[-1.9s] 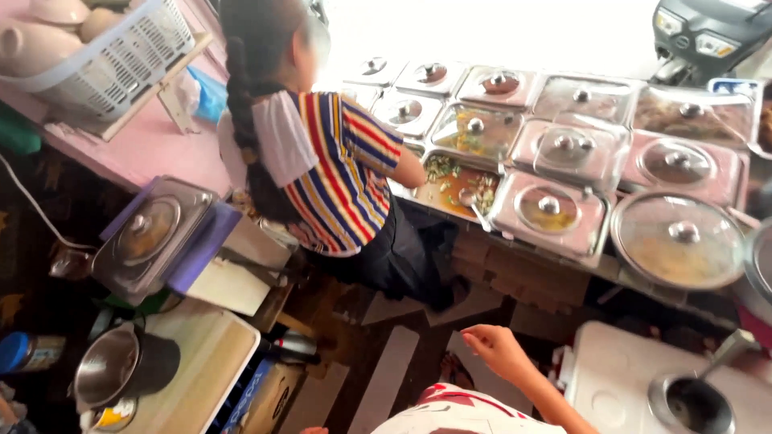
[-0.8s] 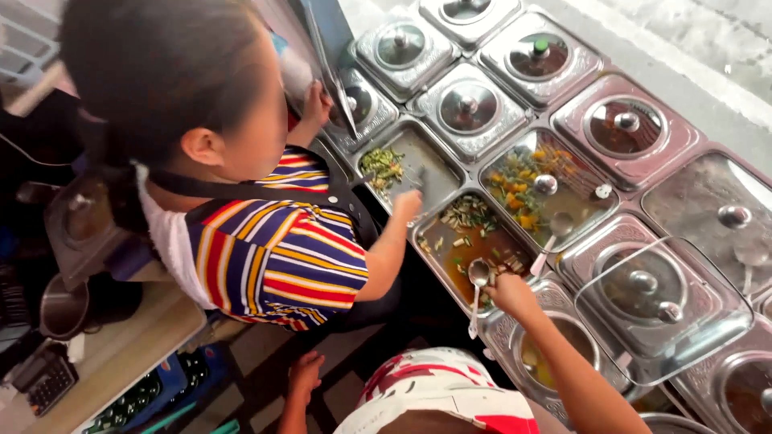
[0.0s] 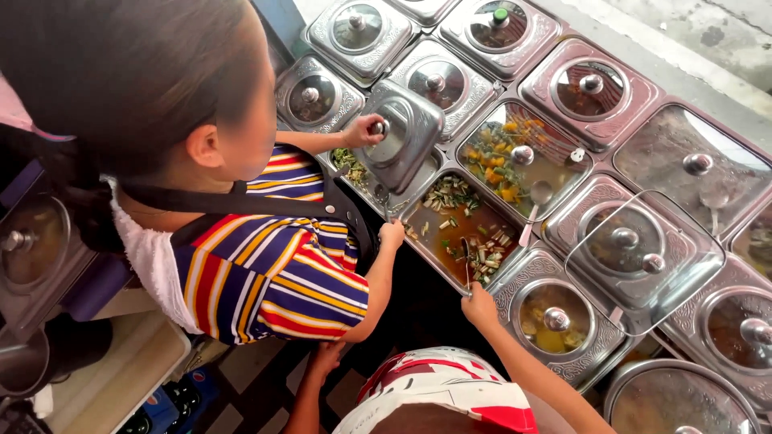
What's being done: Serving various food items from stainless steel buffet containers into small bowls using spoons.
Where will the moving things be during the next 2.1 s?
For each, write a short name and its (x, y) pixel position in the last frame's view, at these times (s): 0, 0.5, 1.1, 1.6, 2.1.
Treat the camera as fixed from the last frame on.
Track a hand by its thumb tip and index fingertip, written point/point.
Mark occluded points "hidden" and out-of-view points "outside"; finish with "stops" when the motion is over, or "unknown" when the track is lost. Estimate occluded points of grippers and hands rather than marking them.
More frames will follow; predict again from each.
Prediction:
metal serving spoon: (468, 265) (467, 197) (468, 212) (469, 239) (490, 247)
left hand: (343, 340)/(341, 336) (340, 388)/(338, 387) (348, 385)/(348, 381) (349, 382)/(347, 378) (338, 373)/(337, 367)
right hand: (469, 297)/(472, 290) (480, 235)/(478, 205) (483, 245)/(478, 220) (482, 281)/(478, 248) (490, 297)/(493, 261)

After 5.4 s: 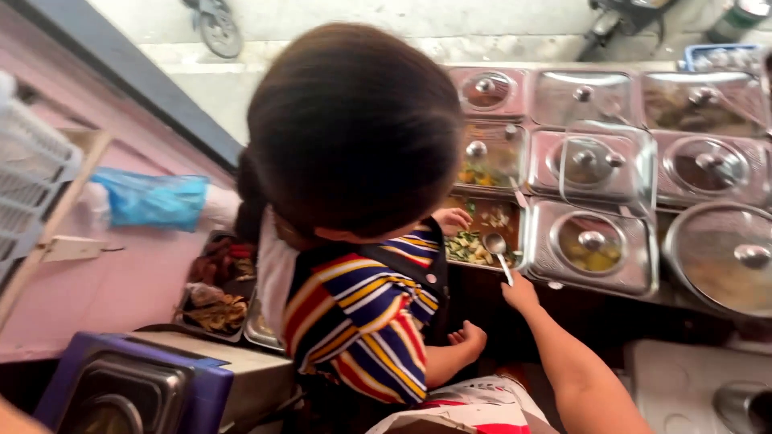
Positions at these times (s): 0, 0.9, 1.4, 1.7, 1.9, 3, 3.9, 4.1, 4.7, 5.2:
metal serving spoon: (502, 259) (511, 265) (475, 242) (483, 246) (454, 261) (469, 233) (447, 228) (463, 244) (454, 260) (476, 237)
small white patterned bowl: hidden hidden (516, 357) (504, 335) (476, 325) (443, 238) (419, 254) (415, 261) (413, 270) (424, 259)
right hand: (502, 283)/(510, 273) (523, 275)/(525, 284) (505, 256)/(493, 250) (506, 263)/(495, 253) (476, 269)/(460, 262) (500, 238)/(482, 234) (461, 233)/(463, 230) (490, 252)/(474, 244) (475, 271)/(465, 261) (505, 243)/(490, 239)

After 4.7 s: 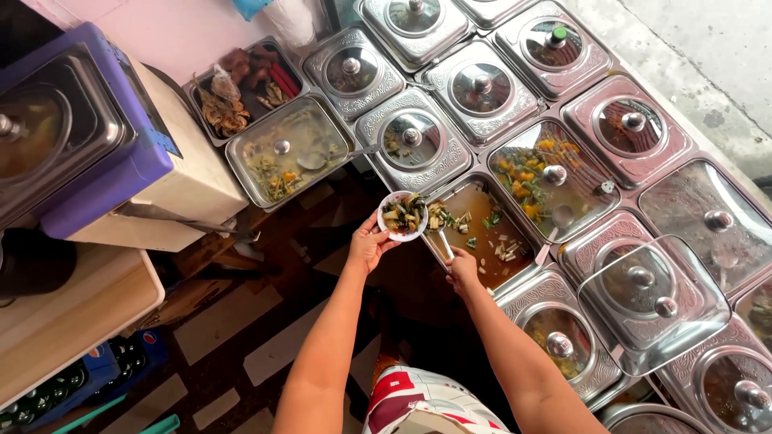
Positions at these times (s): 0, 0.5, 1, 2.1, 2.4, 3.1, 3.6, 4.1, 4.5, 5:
metal serving spoon: (444, 240) (476, 240) (490, 226) (510, 227) (509, 220) (530, 231) (474, 230) (458, 245) (470, 286) (453, 228)
small white patterned bowl: (402, 216) (421, 216) (457, 217) (465, 210) (461, 209) (458, 194) (429, 156) (433, 147) (441, 160) (428, 158)
left hand: (388, 231)/(378, 210) (405, 227)/(399, 206) (440, 228)/(434, 205) (446, 222)/(443, 195) (443, 221)/(437, 194) (442, 210)/(435, 186) (406, 166)/(408, 144) (408, 150)/(418, 131) (416, 158)/(429, 140) (403, 157)/(414, 139)
right hand: (450, 263)/(452, 248) (494, 268)/(487, 252) (516, 264)/(504, 240) (529, 261)/(522, 241) (527, 267)/(517, 240) (537, 274)/(533, 248) (475, 266)/(484, 243) (441, 277)/(458, 260) (445, 308)/(464, 299) (444, 264)/(453, 246)

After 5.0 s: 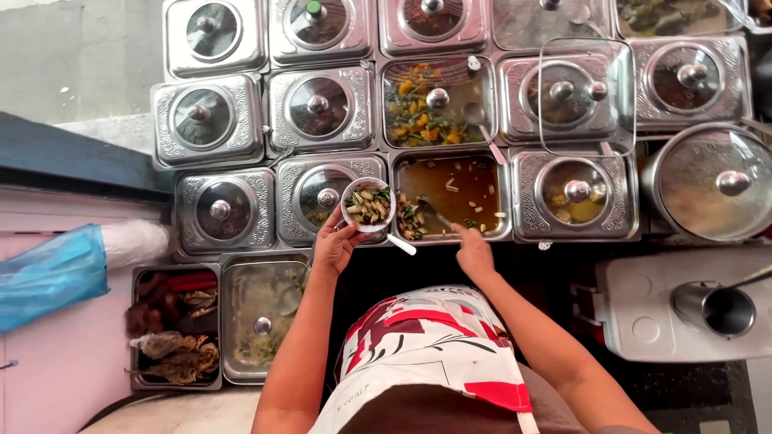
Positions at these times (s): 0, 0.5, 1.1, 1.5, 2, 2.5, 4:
metal serving spoon: (440, 217) (431, 236) (444, 203) (444, 187) (446, 178) (434, 219) (460, 161)
small white patterned bowl: (368, 204) (369, 208) (400, 196) (414, 187) (393, 185) (370, 194) (410, 177)
left hand: (355, 226)/(343, 204) (357, 228)/(345, 207) (385, 211)/(376, 189) (400, 204)/(392, 182) (379, 203)/(369, 180) (357, 213)/(346, 192) (395, 193)/(385, 170)
right hand: (468, 246)/(455, 227) (463, 252)/(444, 239) (474, 222)/(458, 205) (481, 203)/(457, 190) (476, 188)/(458, 180) (472, 217)/(452, 214) (496, 181)/(477, 171)

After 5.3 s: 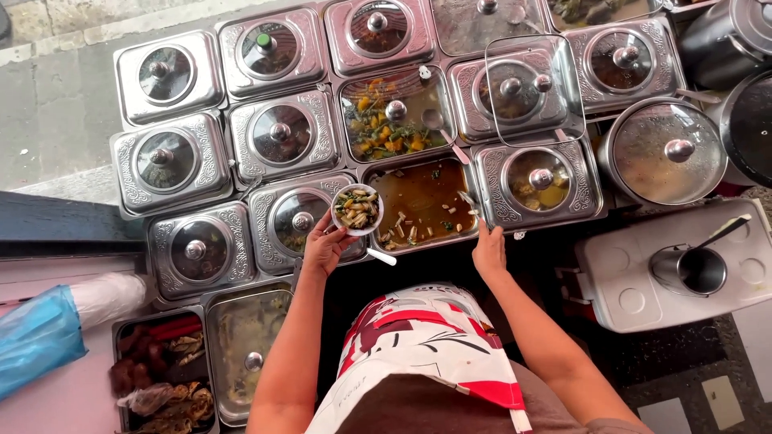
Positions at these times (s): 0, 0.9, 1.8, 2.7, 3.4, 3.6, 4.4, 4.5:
metal serving spoon: (475, 209) (416, 238) (420, 171) (414, 220) (412, 236) (417, 228) (415, 201) (415, 201)
small white patterned bowl: (357, 210) (351, 217) (373, 263) (396, 289) (389, 282) (382, 278) (393, 220) (393, 220)
left hand: (344, 230)/(332, 209) (339, 238)/(326, 218) (375, 287)/(351, 276) (404, 311)/(379, 305) (396, 304)/(370, 298) (390, 300)/(365, 295) (396, 242)/(371, 234) (395, 242)/(370, 233)
right hand: (485, 248)/(480, 224) (434, 262)/(427, 247) (454, 193)/(432, 176) (455, 210)/(429, 213) (437, 234)/(423, 230) (443, 233)/(427, 224) (452, 188)/(431, 191) (451, 184)/(430, 189)

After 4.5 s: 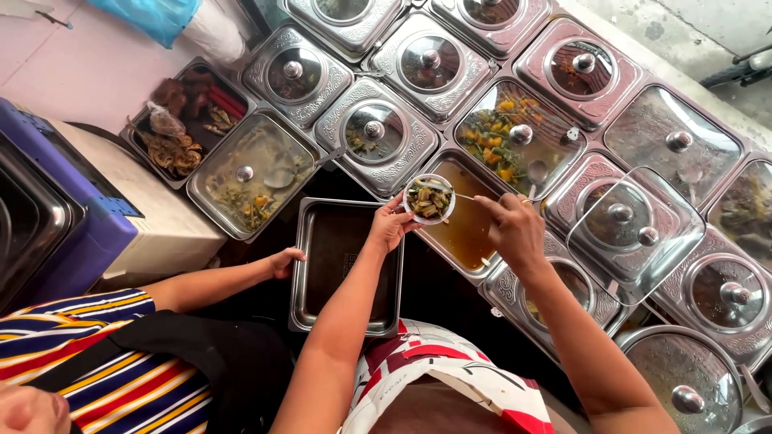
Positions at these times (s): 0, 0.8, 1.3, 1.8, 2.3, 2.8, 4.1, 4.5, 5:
metal serving spoon: (461, 195) (453, 211) (435, 234) (431, 228) (429, 214) (362, 228) (529, 269) (510, 272) (512, 281)
small white patterned bowl: (429, 199) (372, 224) (347, 234) (351, 226) (359, 222) (354, 221) (309, 227) stops
open steel buffet pan of vegetables in brown broth: (464, 217) (464, 217) (464, 217) (464, 217) (464, 217) (464, 217) (459, 207) (453, 211) (440, 237)
left hand: (414, 213)/(406, 189) (359, 241)/(348, 218) (338, 252)/(322, 235) (342, 243)/(323, 229) (345, 244)/(328, 226) (339, 247)/(322, 228) (444, 244)/(417, 239) (439, 251)/(414, 244) (421, 274)/(402, 265)
right hand: (497, 214)/(480, 199) (481, 241)/(465, 221) (451, 253)/(441, 240) (443, 249)/(440, 234) (454, 239)/(447, 223) (399, 245)/(376, 230) (542, 301)/(540, 285) (521, 304)/(520, 290) (520, 310)/(519, 295)

